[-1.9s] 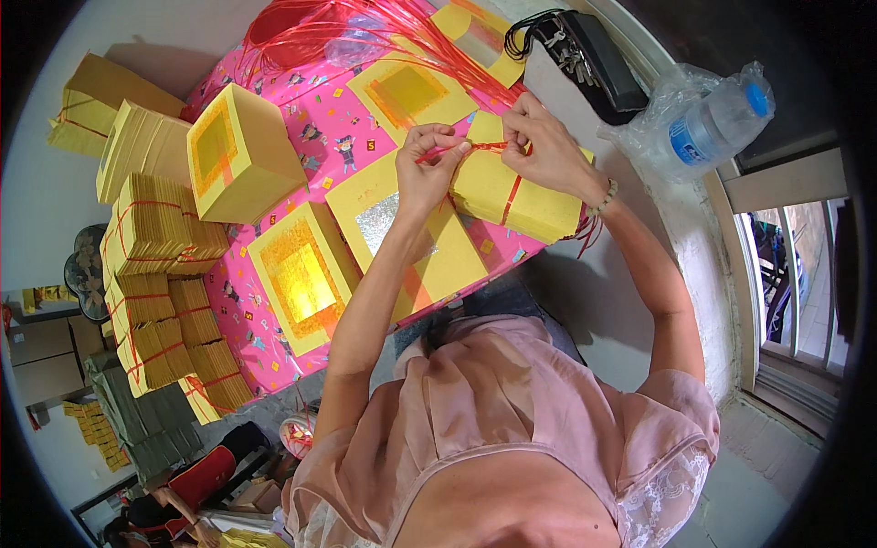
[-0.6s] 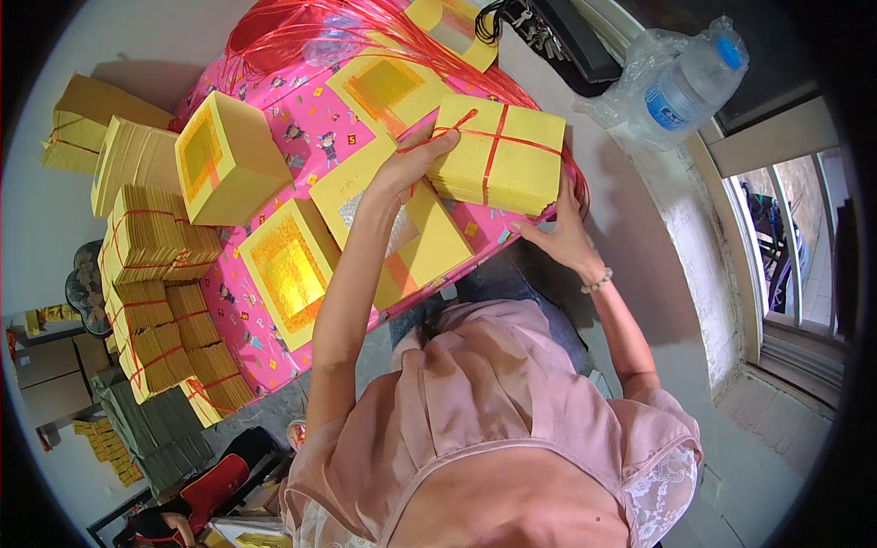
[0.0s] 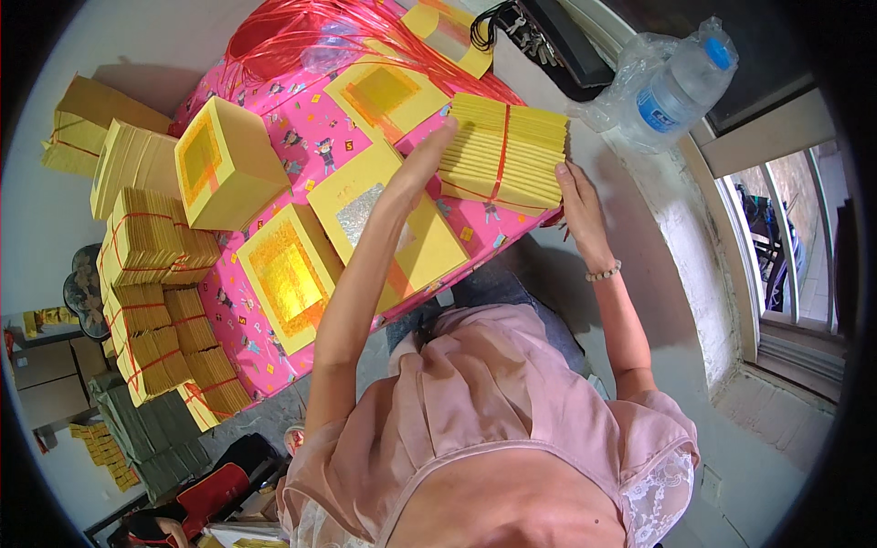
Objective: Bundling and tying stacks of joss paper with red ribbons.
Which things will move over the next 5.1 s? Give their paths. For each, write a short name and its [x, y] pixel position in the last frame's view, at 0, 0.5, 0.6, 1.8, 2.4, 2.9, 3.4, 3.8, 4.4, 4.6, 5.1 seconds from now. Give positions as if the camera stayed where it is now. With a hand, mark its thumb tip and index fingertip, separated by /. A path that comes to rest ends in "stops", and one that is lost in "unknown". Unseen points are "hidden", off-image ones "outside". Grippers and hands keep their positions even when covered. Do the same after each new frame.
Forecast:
ribbon-tied bundle of yellow joss paper: [503, 155] [501, 149] [500, 150] [504, 151] [498, 146] [497, 147] [498, 149] [499, 150] [496, 160] [502, 137] [502, 140]
left hand: [454, 116]/[458, 128] [467, 158]/[444, 141] [464, 151]/[440, 132] [479, 143]/[461, 106] [533, 191]/[545, 165] [532, 195]/[546, 166] [537, 199]/[550, 166] [516, 174]/[517, 138] [423, 118]/[446, 130] [405, 114]/[433, 116] [456, 194]/[431, 128]
right hand: [559, 165]/[553, 155] [544, 165]/[559, 145] [545, 165]/[560, 148] [559, 193]/[576, 170] [538, 204]/[555, 178] [554, 187]/[569, 171] [551, 182]/[553, 165] [560, 176]/[561, 163] [551, 158]/[557, 140] [553, 169]/[567, 134] [550, 192]/[566, 142]

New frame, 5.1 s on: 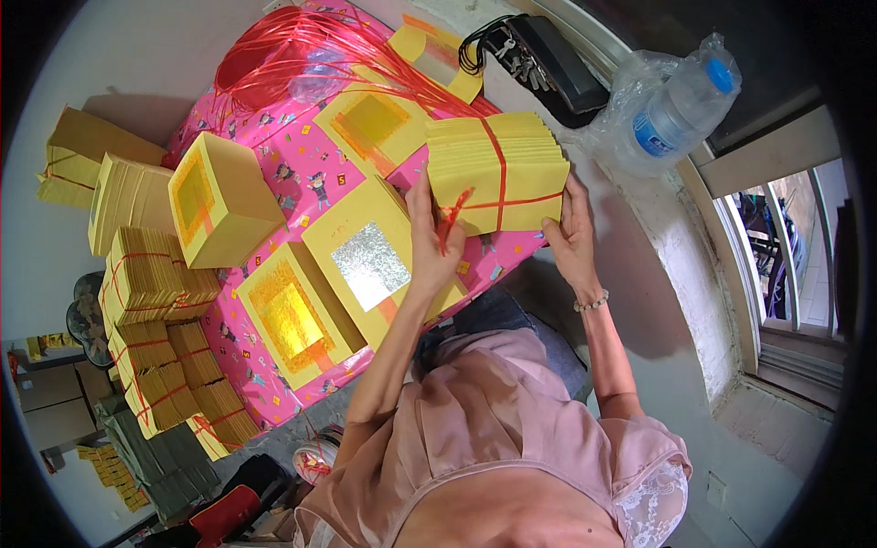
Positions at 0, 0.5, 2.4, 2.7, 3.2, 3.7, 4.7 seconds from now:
ribbon-tied bundle of yellow joss paper: [497, 171] [498, 193] [500, 198] [498, 198] [476, 184] [242, 325] [225, 357]
left hand: [453, 228]/[425, 163] [489, 244]/[435, 211] [436, 208]/[433, 191] [422, 207]/[430, 192] [428, 218]/[413, 192] [242, 373]/[270, 322] [245, 380]/[257, 374]
right hand: [547, 220]/[562, 169] [568, 226]/[564, 202] [581, 191]/[560, 179] [571, 194]/[552, 178] [559, 156]/[535, 133] [314, 318]/[246, 239] [198, 330]/[193, 320]

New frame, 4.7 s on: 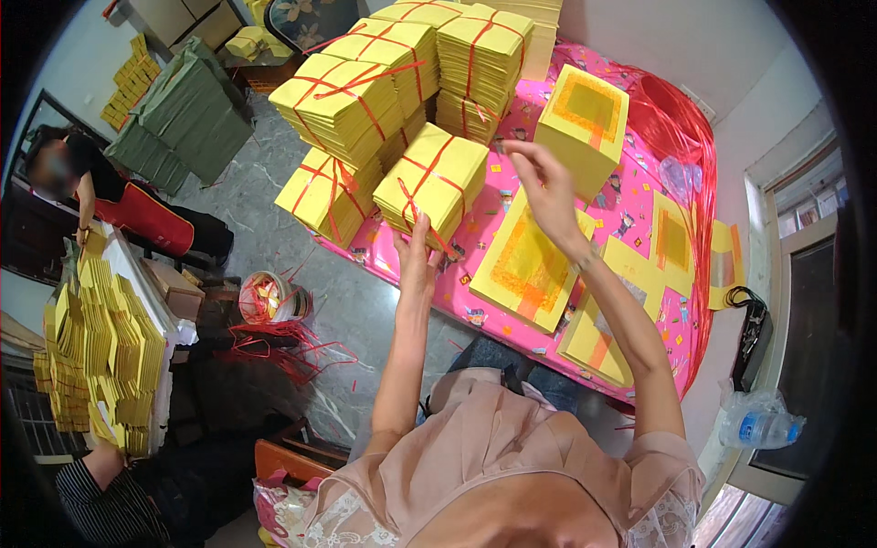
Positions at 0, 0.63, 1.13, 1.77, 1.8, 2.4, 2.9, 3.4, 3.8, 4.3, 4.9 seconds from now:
ribbon-tied bundle of yellow joss paper: [432, 182] [431, 155] [432, 154] stops
left hand: [422, 216]/[402, 218] [419, 178]/[363, 193] [450, 157]/[444, 115] [503, 172]/[513, 151] [525, 187]/[540, 169] [579, 368]/[596, 351] [569, 356]/[580, 345] [572, 359]/[582, 346] [580, 354]/[584, 342] [582, 353]/[588, 341] [566, 351]/[587, 340]

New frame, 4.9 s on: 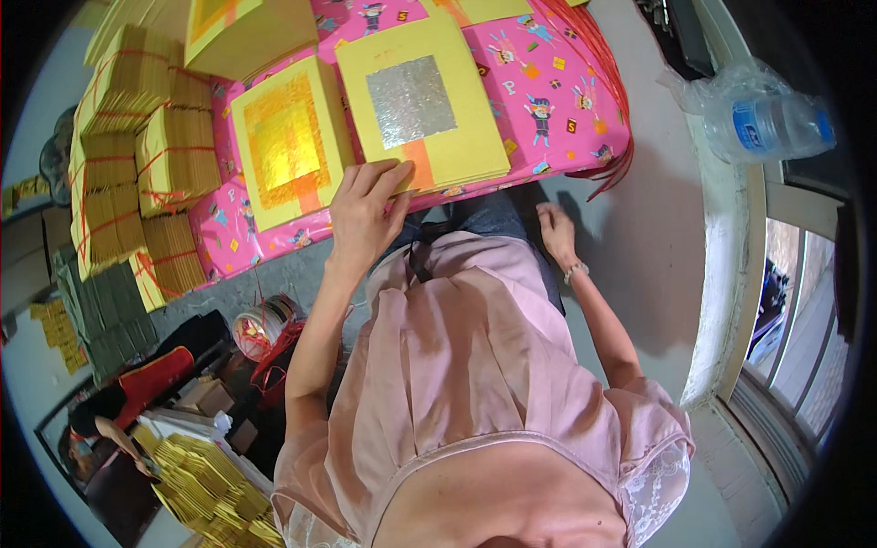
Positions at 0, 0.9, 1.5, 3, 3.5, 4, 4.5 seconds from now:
sheaf of silver-foil joss paper: [415, 105] [394, 115] [397, 118] [407, 115] [413, 107] [417, 97] [414, 84]
left hand: [403, 193]/[407, 166] [365, 213]/[392, 173] [368, 213]/[392, 174] [384, 221]/[404, 180] [393, 204]/[404, 168] [395, 170]/[404, 149] [382, 129]/[356, 89]
right hand: [540, 210]/[541, 207] [514, 344]/[492, 368] [457, 363]/[467, 369] [496, 326]/[492, 322] [540, 330]/[536, 327] [510, 158]/[515, 119] [465, 82]/[474, 75]

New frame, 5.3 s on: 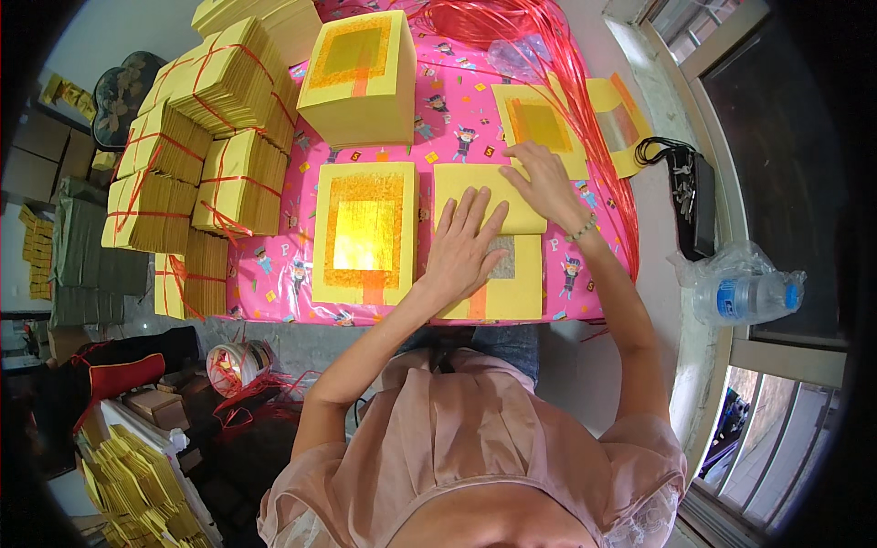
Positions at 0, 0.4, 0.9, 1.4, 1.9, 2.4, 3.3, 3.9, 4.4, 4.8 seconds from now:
sheaf of silver-foil joss paper: [489, 200] [488, 201] [489, 202] [488, 203] [488, 201] [488, 204] [488, 203] [488, 198] [515, 185] [583, 227]
left hand: [502, 250]/[504, 203] [502, 254]/[503, 204] [502, 256]/[503, 205] [503, 257]/[504, 208] [503, 258]/[506, 208] [503, 257]/[510, 212] [497, 265]/[490, 207] [485, 240]/[493, 194] [495, 220]/[522, 182] [475, 292]/[479, 242]
right hand: [503, 170]/[509, 154] [487, 181]/[486, 162] [481, 186]/[481, 167] [483, 187]/[480, 164] [488, 180]/[479, 166] [488, 182]/[480, 168] [491, 265]/[500, 210] [504, 239]/[501, 211] [553, 191]/[556, 172] [614, 246]/[620, 229]

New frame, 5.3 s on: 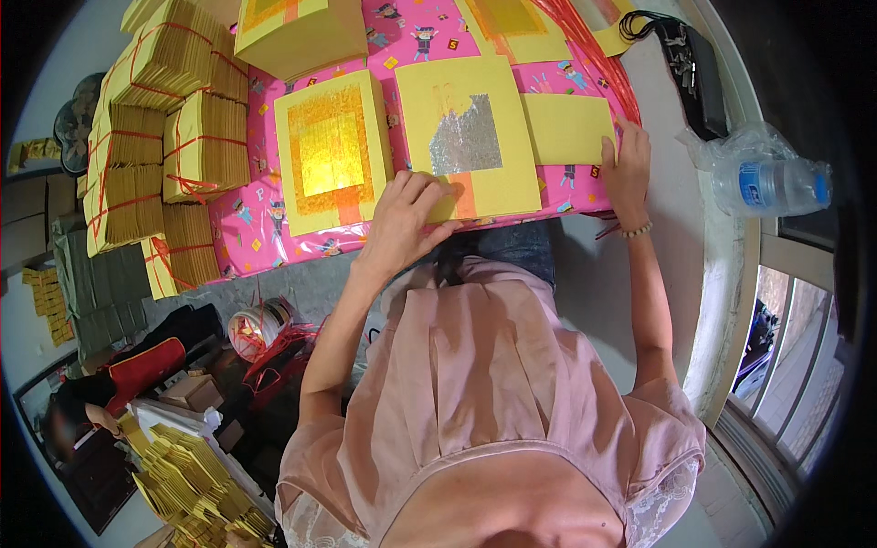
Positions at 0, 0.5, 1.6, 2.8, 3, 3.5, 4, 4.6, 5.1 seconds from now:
sheaf of joss paper with torn silver foil: [466, 137] [465, 139] [465, 134] [463, 96] stops
left hand: [453, 224]/[452, 190] [453, 221]/[450, 202] [451, 203]/[443, 198] [492, 150]/[481, 93] stops
right hand: [608, 137]/[618, 114] [520, 217]/[516, 191] [520, 205]/[517, 184] [474, 60]/[479, 50] [460, 66]/[463, 54] [460, 73]/[464, 60] [458, 74]/[456, 57] [456, 77]/[457, 60] [481, 43]/[483, 29]

